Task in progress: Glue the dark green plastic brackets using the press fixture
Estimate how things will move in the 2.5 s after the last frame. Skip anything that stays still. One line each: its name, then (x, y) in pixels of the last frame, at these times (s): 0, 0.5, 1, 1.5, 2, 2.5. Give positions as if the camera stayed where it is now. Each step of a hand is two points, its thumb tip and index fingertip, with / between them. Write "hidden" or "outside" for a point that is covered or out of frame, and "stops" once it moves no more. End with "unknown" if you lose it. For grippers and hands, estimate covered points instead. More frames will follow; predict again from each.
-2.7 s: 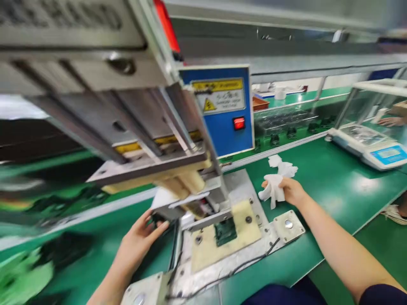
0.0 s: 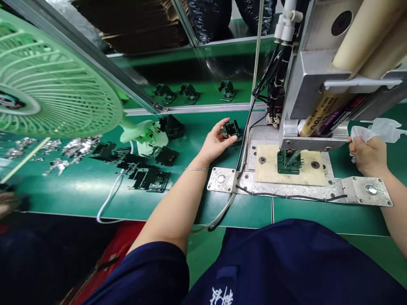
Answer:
dark green plastic bracket: (289, 162) (289, 162) (290, 164) (316, 211) (336, 223) (357, 217)
dark green plastic bracket: (231, 130) (233, 130) (227, 128) (276, 183) (288, 158) (286, 157)
crumpled white tissue: (362, 136) (343, 139) (317, 144) (333, 188) (373, 214) (394, 213)
left hand: (237, 138)/(229, 119) (237, 140)/(230, 119) (228, 131)/(218, 120) (287, 184)/(273, 167) (291, 174)/(282, 141) (239, 194)/(233, 176)

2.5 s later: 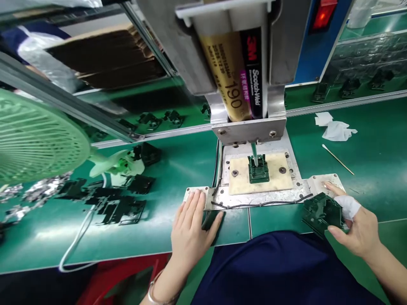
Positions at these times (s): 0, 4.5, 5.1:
crumpled white tissue: (348, 206) (295, 140) (302, 141)
right hand: (328, 220)/(329, 196) (289, 142)/(290, 144) (301, 138)/(303, 134)

